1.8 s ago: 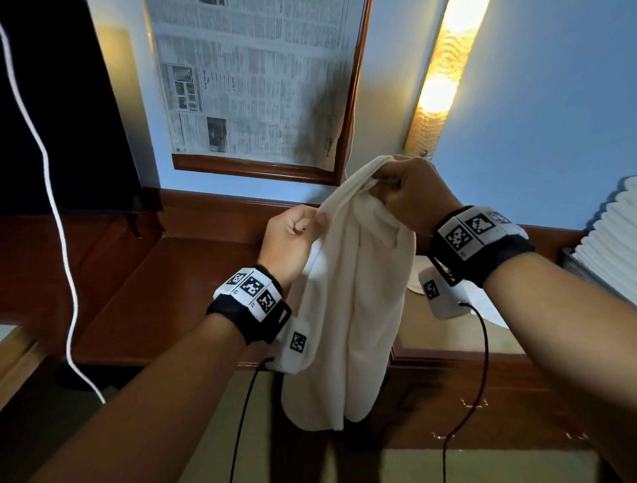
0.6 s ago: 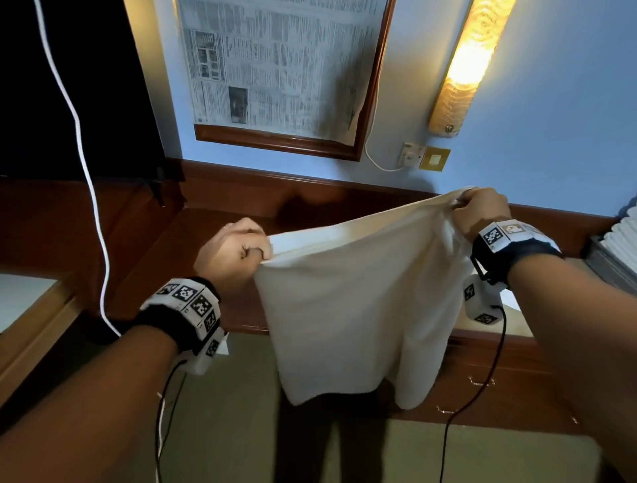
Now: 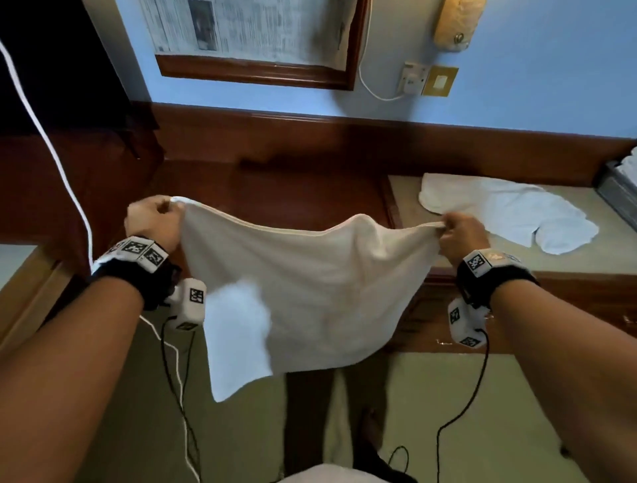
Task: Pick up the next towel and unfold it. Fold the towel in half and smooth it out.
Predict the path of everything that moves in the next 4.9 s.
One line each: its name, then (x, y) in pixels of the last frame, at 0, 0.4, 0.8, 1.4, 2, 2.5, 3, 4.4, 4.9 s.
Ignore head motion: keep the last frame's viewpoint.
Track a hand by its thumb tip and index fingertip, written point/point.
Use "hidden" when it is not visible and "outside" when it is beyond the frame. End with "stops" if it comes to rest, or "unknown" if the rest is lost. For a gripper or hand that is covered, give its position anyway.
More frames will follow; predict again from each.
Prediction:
white hotel towel with gold lettering: (304, 294) (289, 297) (291, 279) (282, 192) (286, 229) (286, 222) (285, 215) (282, 215) (282, 210)
left hand: (179, 201)/(177, 204) (98, 225)/(106, 228) (99, 211)/(116, 209) (134, 106)/(134, 102) (239, 232)/(228, 214) (247, 230)/(238, 215) (250, 223)/(240, 208) (231, 293)/(232, 256) (193, 267)/(200, 268)
right hand: (446, 234)/(437, 228) (454, 253)/(451, 245) (458, 230)/(455, 219) (406, 130)/(407, 119) (334, 235)/(344, 222) (331, 231)/(343, 220) (333, 221)/(344, 210) (333, 295)/(335, 257) (366, 270)/(364, 271)

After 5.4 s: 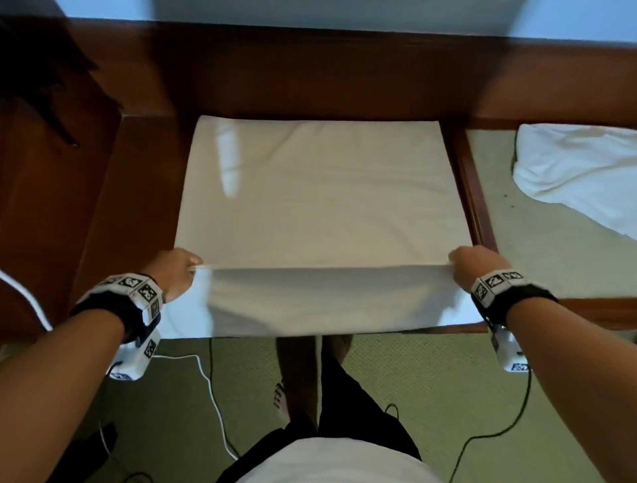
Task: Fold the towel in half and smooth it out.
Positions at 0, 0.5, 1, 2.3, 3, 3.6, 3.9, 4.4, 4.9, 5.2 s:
white hotel towel with gold lettering: (321, 227) (322, 203) (323, 222) (323, 223) (321, 239) (326, 239) (326, 212) (330, 247) (320, 262) (321, 263)
left hand: (181, 272)/(197, 285) (200, 200)/(209, 197) (253, 281)/(237, 255) (251, 256)/(233, 226) (261, 196)/(252, 191) (249, 168)/(250, 157) (250, 136)/(240, 134) (221, 214)/(218, 203) (245, 316)/(258, 280) (243, 328)/(263, 290)
right hand: (466, 264)/(457, 267) (442, 194)/(435, 188) (416, 265)/(427, 240) (370, 262)/(375, 234) (392, 199)/(390, 190) (399, 162)/(399, 150) (408, 133)/(410, 130) (442, 195)/(447, 194) (446, 304)/(430, 272) (463, 314)/(437, 279)

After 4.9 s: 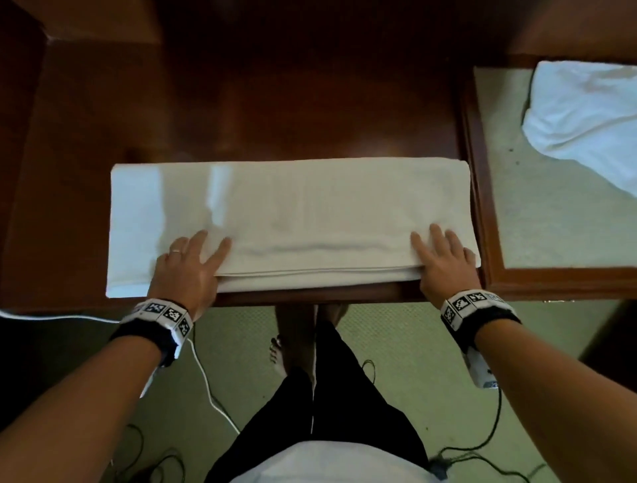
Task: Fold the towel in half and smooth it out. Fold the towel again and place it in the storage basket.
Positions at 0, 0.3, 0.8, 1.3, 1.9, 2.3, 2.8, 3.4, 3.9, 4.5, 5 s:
white hotel towel with gold lettering: (294, 224) (295, 225) (293, 222) (294, 224) (293, 227) (291, 227) (296, 228) (287, 231) (271, 240) (417, 123) (383, 181)
left hand: (207, 285)/(221, 245) (206, 297)/(226, 256) (208, 293)/(216, 254) (178, 290)/(174, 267) (212, 257)/(186, 224) (260, 246)/(242, 212) (291, 246)/(278, 211) (284, 250)/(269, 214) (265, 255)/(249, 219) (299, 233)/(289, 232) (289, 190)/(289, 175)
right hand: (432, 272)/(417, 237) (449, 283)/(424, 245) (461, 293)/(438, 252) (380, 278)/(382, 266) (311, 259)/(321, 231) (367, 236)/(373, 206) (379, 216)/(385, 185) (462, 242)/(464, 229) (424, 245)/(434, 244) outside (372, 246)/(368, 245)

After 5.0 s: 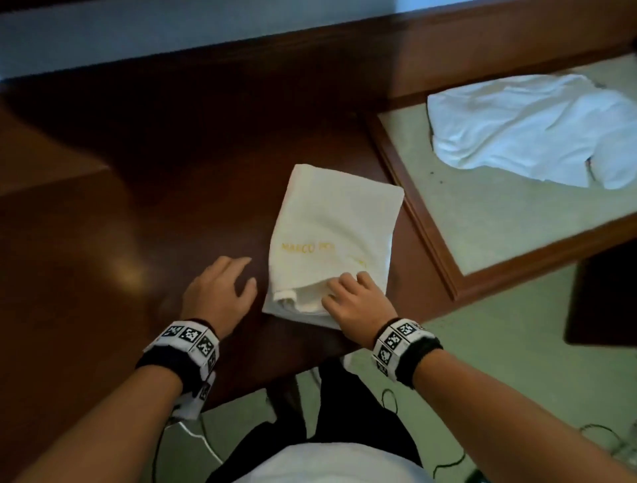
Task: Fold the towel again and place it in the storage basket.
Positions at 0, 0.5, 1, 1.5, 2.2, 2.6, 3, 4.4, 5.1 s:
white hotel towel with gold lettering: (333, 239) (332, 248) (337, 252) (337, 257) (343, 262) (346, 263) (345, 266) (614, 244) outside
left hand: (252, 279)/(248, 262) (274, 320)/(285, 289) (289, 321)/(291, 302) (273, 325)/(284, 312) (314, 321)/(316, 276) (335, 256)/(335, 218) (315, 269)/(287, 235) (564, 213)/(551, 204) outside
right hand: (342, 303)/(338, 303) (367, 314)/(370, 294) (385, 332)/(383, 314) (388, 345)/(383, 331) (357, 300)/(368, 271) (355, 246)/(362, 219) (385, 266)/(405, 244) (627, 239)/(636, 240) outside

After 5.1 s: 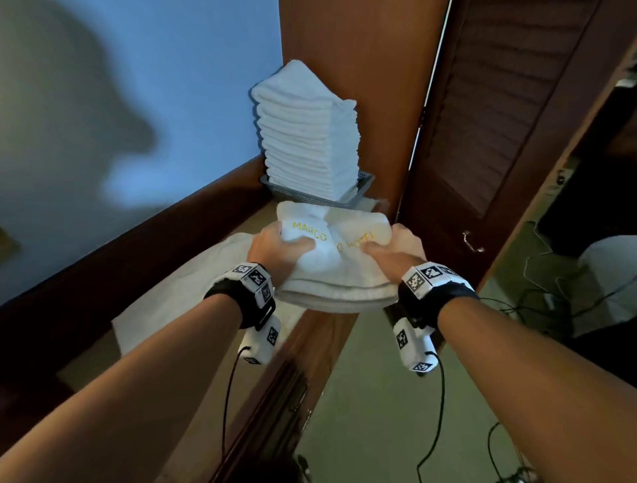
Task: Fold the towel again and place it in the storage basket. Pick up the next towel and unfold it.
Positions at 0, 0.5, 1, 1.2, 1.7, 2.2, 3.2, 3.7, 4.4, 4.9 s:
white hotel towel with gold lettering: (333, 254) (371, 175) (358, 97) (345, 71) (297, 85) (299, 79) (292, 88) (288, 84) stops
white hotel towel with gold lettering: (179, 294) (179, 294) (179, 294) (179, 294) (179, 294) (179, 294) (179, 294) (179, 294) (179, 294) (216, 290)
left hand: (315, 239)/(300, 244) (360, 152)/(344, 158) (353, 86)/(339, 90) (348, 66)/(336, 66) (320, 89)/(306, 95) (299, 66)/(282, 71) (305, 89)/(286, 85) (275, 120)/(266, 125) (242, 242)/(238, 248) (256, 242)/(247, 242)
right hand: (364, 242)/(384, 239) (395, 162)/(411, 162) (377, 82)/(391, 81) (367, 58)/(377, 56) (327, 89)/(329, 90) (323, 77)/(322, 67) (309, 94)/(305, 94) (299, 92)/(302, 100) (274, 228)/(275, 232) (272, 234)/(263, 231)

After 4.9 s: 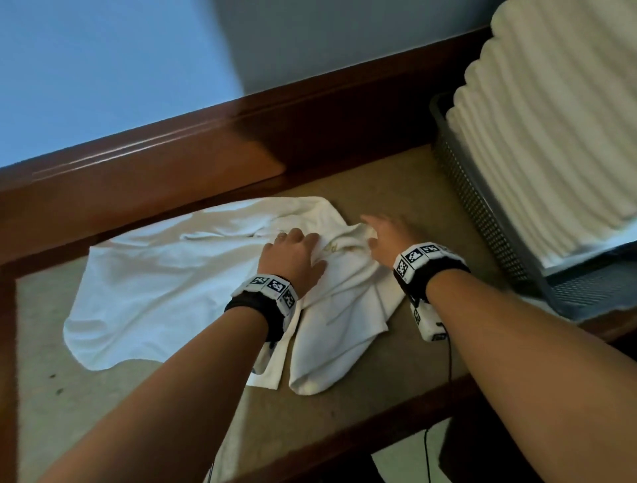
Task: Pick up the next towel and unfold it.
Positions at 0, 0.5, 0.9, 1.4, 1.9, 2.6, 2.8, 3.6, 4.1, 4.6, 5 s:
white hotel towel with gold lettering: (234, 279) (283, 260) (234, 205) (22, 228) (116, 277) (93, 284) (53, 279) (39, 320) (74, 287) (107, 288) (75, 299)
left hand: (324, 259)/(316, 239) (246, 209)/(248, 221) outside unknown
right hand: (371, 241)/(363, 219) (360, 201)/(351, 205) (272, 209)/(253, 202) unknown

